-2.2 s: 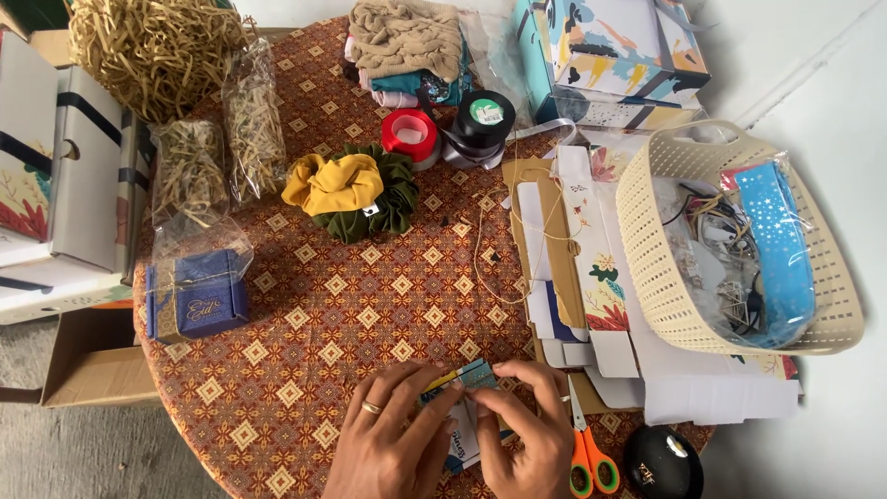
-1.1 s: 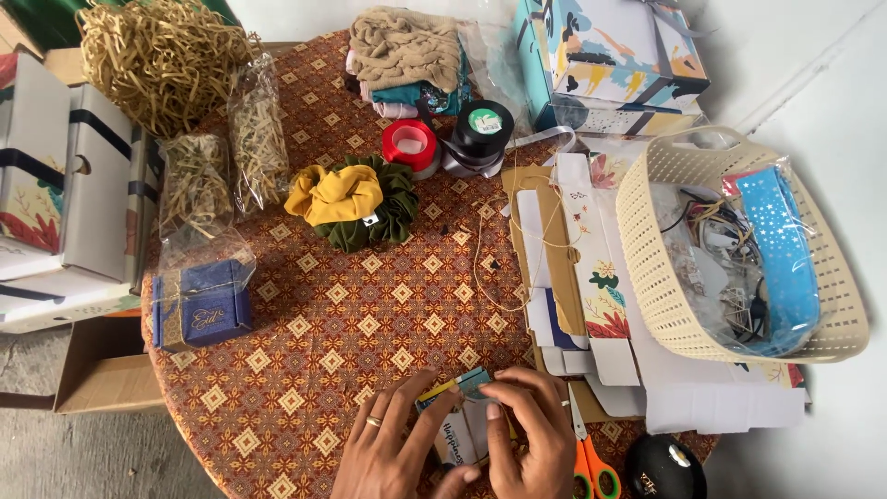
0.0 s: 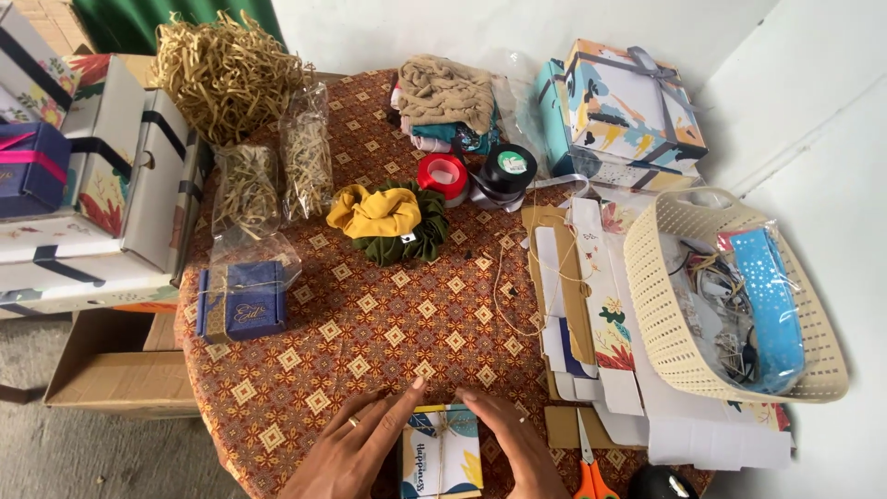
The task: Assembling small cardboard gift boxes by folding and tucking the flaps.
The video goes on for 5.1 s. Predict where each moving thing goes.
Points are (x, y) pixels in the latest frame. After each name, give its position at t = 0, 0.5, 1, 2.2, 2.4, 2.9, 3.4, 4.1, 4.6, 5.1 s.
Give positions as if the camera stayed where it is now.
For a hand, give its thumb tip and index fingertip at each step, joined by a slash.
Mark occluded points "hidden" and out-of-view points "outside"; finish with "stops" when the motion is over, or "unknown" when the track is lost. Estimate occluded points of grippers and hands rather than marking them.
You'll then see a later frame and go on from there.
small colorful gift box tied with twine: (442, 450) (426, 404) (370, 338) (303, 306) (305, 309) (370, 369) (446, 383) (453, 383) (459, 388) (451, 392)
left hand: outside/(415, 376) (381, 469)/(354, 364) (358, 436)/(358, 414) (287, 411)/(266, 381) (266, 388)/(237, 354) (341, 362)/(344, 318) (425, 367)/(436, 336) (428, 364)/(440, 341) (450, 384)/(447, 341) (430, 379)/(440, 346)
right hand: outside/(466, 393) (435, 452)/(460, 357) (377, 387)/(403, 292) (306, 349)/(322, 265) (308, 356)/(326, 266) (376, 407)/(389, 306) (434, 439)/(470, 332) (455, 424)/(471, 341) (450, 430)/(478, 346) (442, 456)/(483, 347)

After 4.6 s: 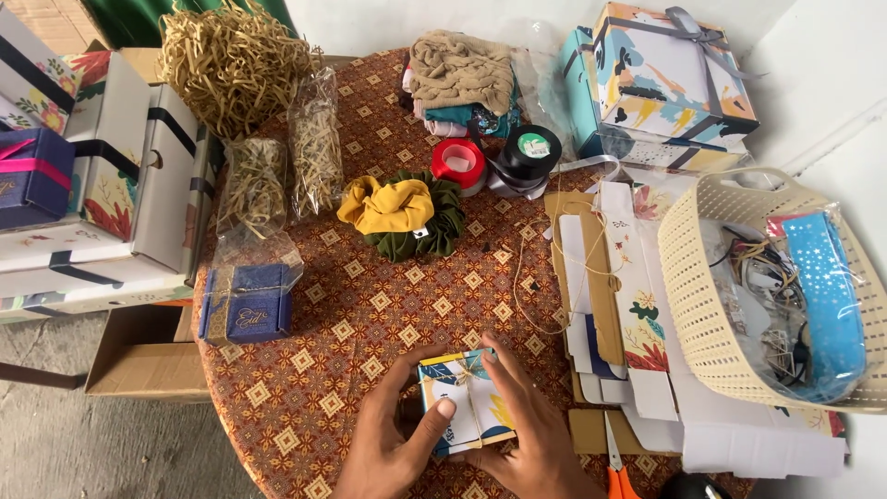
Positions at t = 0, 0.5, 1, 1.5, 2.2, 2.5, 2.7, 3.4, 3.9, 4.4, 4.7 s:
small colorful gift box tied with twine: (466, 402) (458, 407) (460, 409) (465, 418) (469, 435) (468, 429) (468, 428) (468, 424) (465, 424) (471, 424) (457, 417)
left hand: (456, 400)/(453, 351) (434, 393)/(446, 354) (439, 393)/(449, 352) (473, 430)/(456, 356) (473, 442)/(471, 373) (476, 440)/(462, 362) (482, 449)/(463, 361) (481, 450)/(459, 365) (480, 447)/(460, 363) (443, 406)/(458, 368) (424, 397)/(437, 363)
right hand: (457, 446)/(487, 356) (448, 477)/(491, 358) (454, 472)/(493, 360) (447, 477)/(496, 367) (451, 488)/(477, 390) (457, 477)/(491, 374) (460, 467)/(493, 376) (510, 404)/(494, 379) (508, 404)/(497, 385) (513, 400)/(500, 380) (506, 435)/(499, 352)

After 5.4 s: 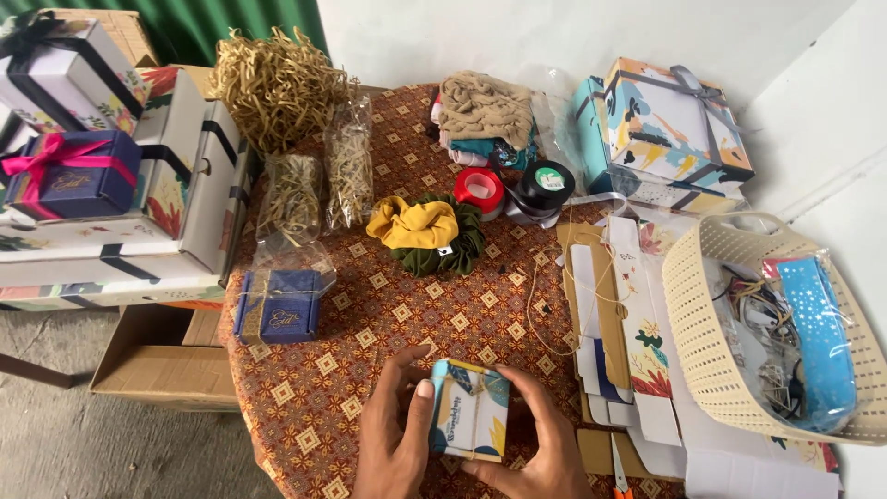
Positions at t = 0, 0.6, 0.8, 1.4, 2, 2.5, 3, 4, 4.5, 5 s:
small colorful gift box tied with twine: (470, 410) (453, 359) (416, 340) (358, 308) (350, 305) stops
loose piece of twine: (531, 319) (531, 319) (531, 319) (531, 319) (531, 319) (531, 319) (531, 319) (531, 319) (531, 319) (564, 267)
left hand: (425, 381)/(433, 354) (438, 430)/(451, 426) (447, 440)/(457, 435) (452, 436)/(460, 430) (457, 432)/(466, 427) (462, 431)/(473, 424) (461, 424)/(476, 424) (528, 422)/(520, 435) (657, 427)/(655, 353) (579, 341)/(576, 281)
right hand: (466, 461)/(497, 369) (448, 410)/(482, 333) (408, 396)/(442, 319) (355, 355)/(379, 275) (350, 349)/(370, 269) (346, 352)/(374, 256) (374, 356)/(395, 259) outside/(864, 387) (838, 453)/(838, 418) (823, 449)/(833, 416)

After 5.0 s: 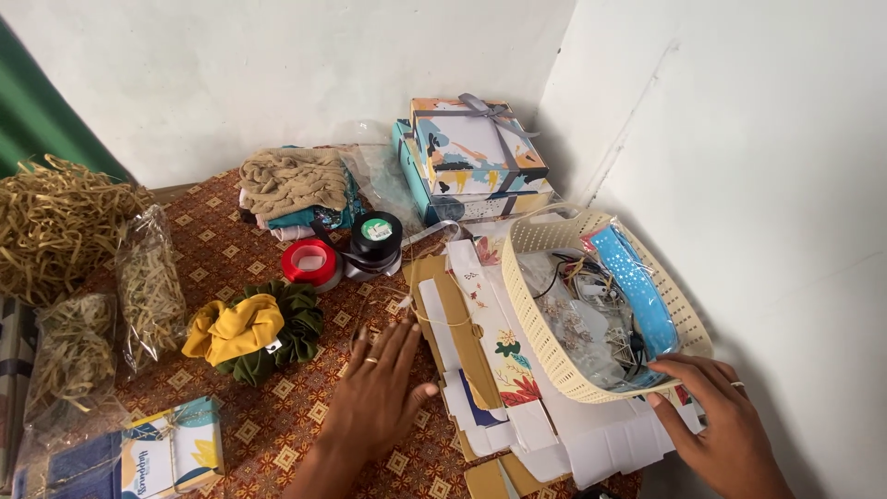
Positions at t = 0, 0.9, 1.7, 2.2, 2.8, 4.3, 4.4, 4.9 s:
cream plastic basket of craft supplies: (604, 306) (606, 305) (605, 306) (613, 294) (562, 161) (484, 114) stops
flat white floral cardboard box blank: (549, 370) (549, 370) (549, 370) (549, 370) (549, 370) (549, 370) (549, 370) (558, 331)
loose piece of twine: (409, 313) (365, 335) (388, 287) (373, 307) stops
left hand: (436, 385)/(414, 327) (446, 358)/(445, 316) (427, 337)/(384, 292) (500, 413)/(495, 358) (488, 412)/(489, 368) stops
right hand: (654, 400)/(651, 367) (640, 401)/(660, 391) (640, 399)/(662, 390) (649, 385)/(678, 376) (586, 241)/(620, 228) (574, 225)/(598, 180) (590, 263)/(612, 222) (652, 387)/(660, 358)

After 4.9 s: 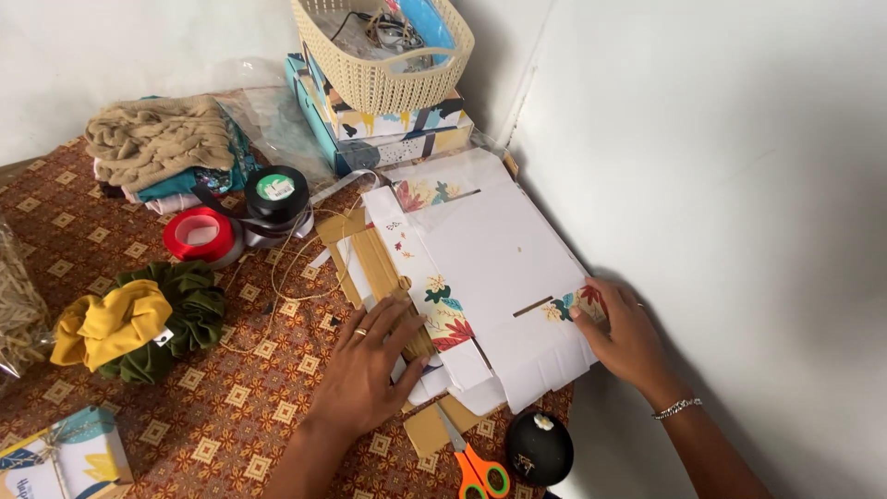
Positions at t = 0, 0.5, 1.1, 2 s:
left hand: (422, 358)/(424, 316) (425, 360)/(424, 319) (415, 356)/(414, 295) (415, 315)/(402, 275)
right hand: (579, 311)/(586, 282) (582, 310)/(586, 287) (621, 258)/(595, 256) outside/(538, 407)

